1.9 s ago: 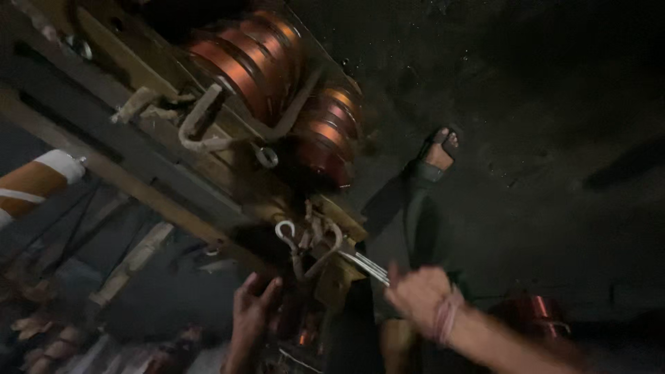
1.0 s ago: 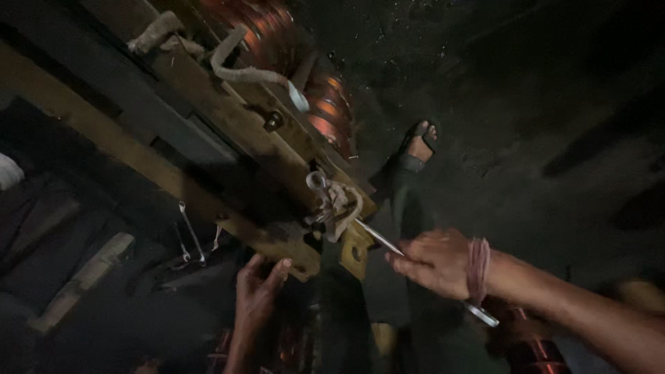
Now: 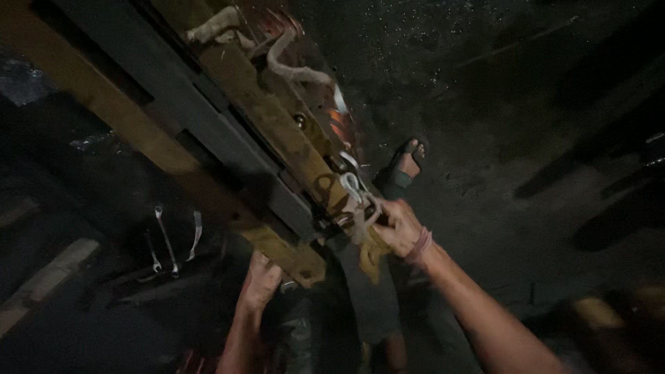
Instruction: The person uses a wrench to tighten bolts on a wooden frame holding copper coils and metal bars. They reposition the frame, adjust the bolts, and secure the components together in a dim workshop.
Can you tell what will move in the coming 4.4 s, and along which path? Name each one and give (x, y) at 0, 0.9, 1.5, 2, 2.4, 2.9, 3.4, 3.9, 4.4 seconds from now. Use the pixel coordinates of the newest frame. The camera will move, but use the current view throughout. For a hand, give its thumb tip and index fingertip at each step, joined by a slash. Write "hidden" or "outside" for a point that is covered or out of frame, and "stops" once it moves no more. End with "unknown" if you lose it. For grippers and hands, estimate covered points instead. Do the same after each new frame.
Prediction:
large open-end wrench: hidden hidden hidden (349, 164) (271, 157) stops
smaller open-end wrench: hidden hidden hidden (254, 183) (247, 168) stops
long threaded bolt: hidden (352, 227) (362, 217) hidden hidden hidden (362, 218) stops
left hand: (282, 251)/(287, 241) (300, 240)/(306, 241) (315, 227)/(323, 229) (268, 207)/(238, 167) (269, 235)/(270, 219) (307, 235)/(313, 219) (302, 233)/(310, 223) (303, 231)/(304, 219) (301, 236)/(310, 229)
right hand: (365, 219)/(361, 202) (384, 216)/(383, 197) (410, 193)/(407, 171) (350, 209)/(369, 189) (410, 208)/(422, 201) (408, 204)/(397, 188) (402, 197)/(392, 181) (402, 206)/(391, 183) (400, 211)/(392, 193)

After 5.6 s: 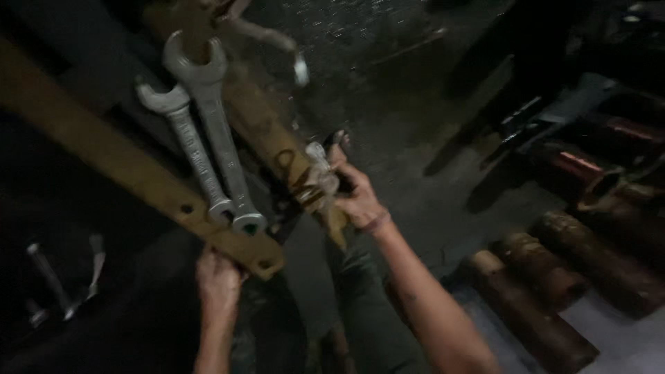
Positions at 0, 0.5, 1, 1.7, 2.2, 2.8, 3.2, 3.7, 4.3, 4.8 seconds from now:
long threaded bolt: (286, 220) (280, 221) (284, 217) (284, 217) (293, 212) (293, 212) (295, 213) (297, 211) (300, 208) (304, 205)
left hand: (222, 246)/(225, 238) (216, 247)/(226, 250) (219, 245)/(225, 242) (220, 241)/(228, 232) (226, 240)/(236, 233) (223, 237)/(244, 241) (224, 239)/(240, 233) (226, 242)/(238, 240) stops
right hand: (329, 197)/(325, 175) (321, 201)/(318, 179) (321, 200)/(319, 183) (329, 197)/(325, 179) (334, 189)/(332, 173) (341, 189)/(335, 178) (339, 192)/(333, 179) (344, 186)/(338, 169) (346, 185)/(341, 171) (352, 190)/(345, 170)

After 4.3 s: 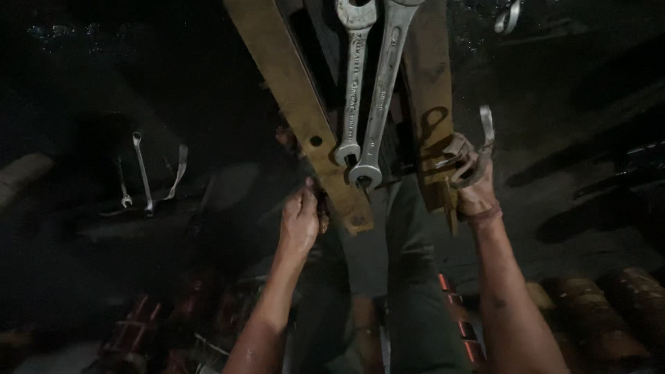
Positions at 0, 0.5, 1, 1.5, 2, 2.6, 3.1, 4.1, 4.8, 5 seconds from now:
long threaded bolt: (387, 179) (391, 176) (323, 193) (321, 188) (326, 189) (329, 191) (320, 193) (310, 191) stops
left hand: (312, 190)/(320, 199) (312, 191)/(317, 196) (301, 186)/(308, 198) (290, 189)/(298, 190) (296, 203)/(296, 195) (302, 204)/(297, 196) (298, 204)/(291, 194) (286, 202)/(283, 189) (281, 201)/(280, 192) (281, 203)/(280, 195)
right hand: (445, 169)/(441, 153) (445, 176)/(445, 153) (480, 194)/(479, 191) (399, 198)/(403, 192) (398, 184)/(404, 180) (409, 187)/(407, 180) (394, 181)/(398, 176) (376, 195)/(384, 181) (371, 197)/(375, 189) (372, 194)/(379, 188)

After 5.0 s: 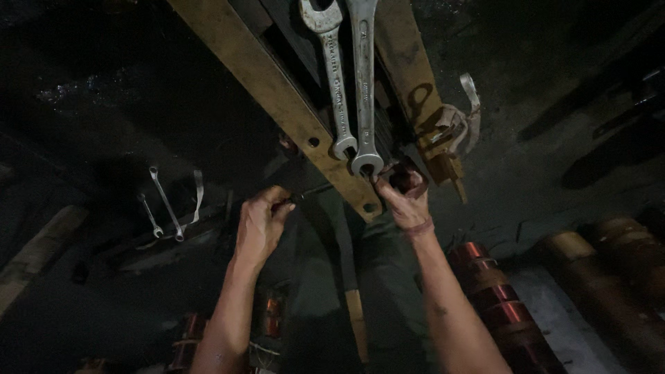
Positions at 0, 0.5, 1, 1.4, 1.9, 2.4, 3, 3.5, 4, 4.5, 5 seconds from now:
long threaded bolt: (317, 190) (319, 189) (320, 191) (320, 191) (321, 193) (322, 195) (321, 191) (327, 195) (335, 202) (328, 196) (323, 189)
left hand: (291, 205)/(289, 198) (290, 203)/(293, 193) (295, 207)/(293, 196) (295, 207)/(293, 197) (300, 207)/(296, 196) (301, 208)/(296, 199) (299, 204)/(292, 195) (292, 205)/(293, 204) (299, 209)/(294, 197) (305, 207)/(302, 207) (313, 198)/(307, 200)
right hand: (378, 179)/(383, 172) (383, 178)/(387, 171) (382, 172)/(386, 170) (394, 172)/(391, 179) (406, 170)/(396, 190) (399, 171)/(390, 172) (376, 167)/(379, 166) (375, 168)/(381, 162) (366, 164)/(372, 160) (377, 166)/(382, 164) (385, 159)/(389, 156)

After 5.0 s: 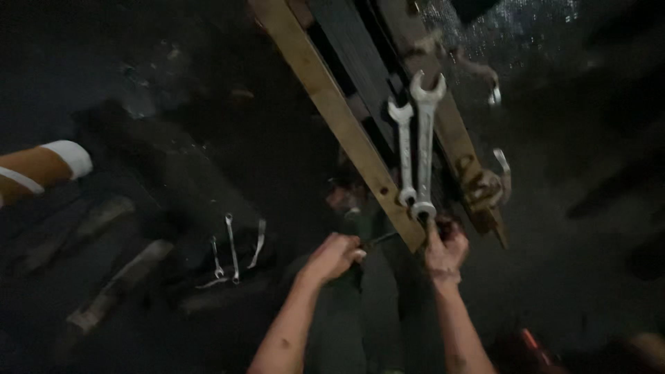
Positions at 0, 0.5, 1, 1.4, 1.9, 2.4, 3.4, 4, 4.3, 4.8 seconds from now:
long threaded bolt: (380, 240) (376, 230) (372, 220) (372, 220) hidden hidden hidden hidden hidden hidden
left hand: (365, 253)/(359, 255) (323, 238)/(325, 225) (149, 61)/(161, 56) outside outside outside outside outside outside outside
right hand: (433, 224)/(436, 221) (459, 260)/(468, 270) (278, 33)/(266, 25) (287, 24)/(272, 9) (251, 51)/(250, 33) (241, 49)/(267, 48) (191, 29)/(218, 31) (213, 29)/(231, 38) (213, 27)/(231, 38) (218, 13)/(236, 25)

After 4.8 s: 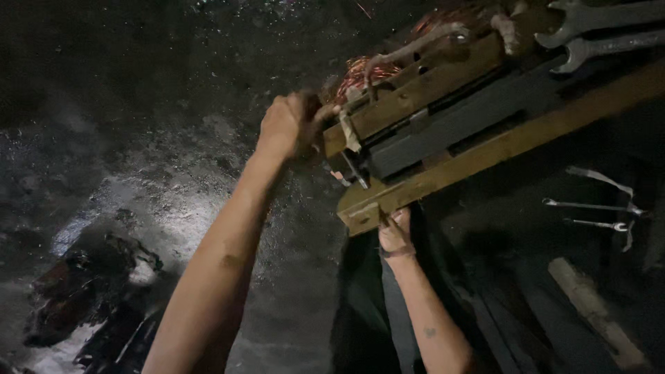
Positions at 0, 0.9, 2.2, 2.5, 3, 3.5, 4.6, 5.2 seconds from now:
long threaded bolt: (353, 168) (325, 116) (333, 119) (330, 116) (330, 116) (325, 115) (326, 117) hidden
left hand: (334, 113)/(320, 110) (307, 73)/(304, 80) (312, 76)/(320, 68) (304, 78)/(310, 71) (306, 78)/(312, 71) (300, 77)/(305, 68) (336, 178)/(337, 157) (470, 59)/(503, 13)
right hand: (376, 200)/(380, 185) (333, 207)/(330, 197) (368, 164)/(348, 173) (335, 175)/(343, 169) (354, 173)/(356, 165) (339, 176)/(340, 168) (326, 244)/(330, 245) (458, 308)/(444, 274)

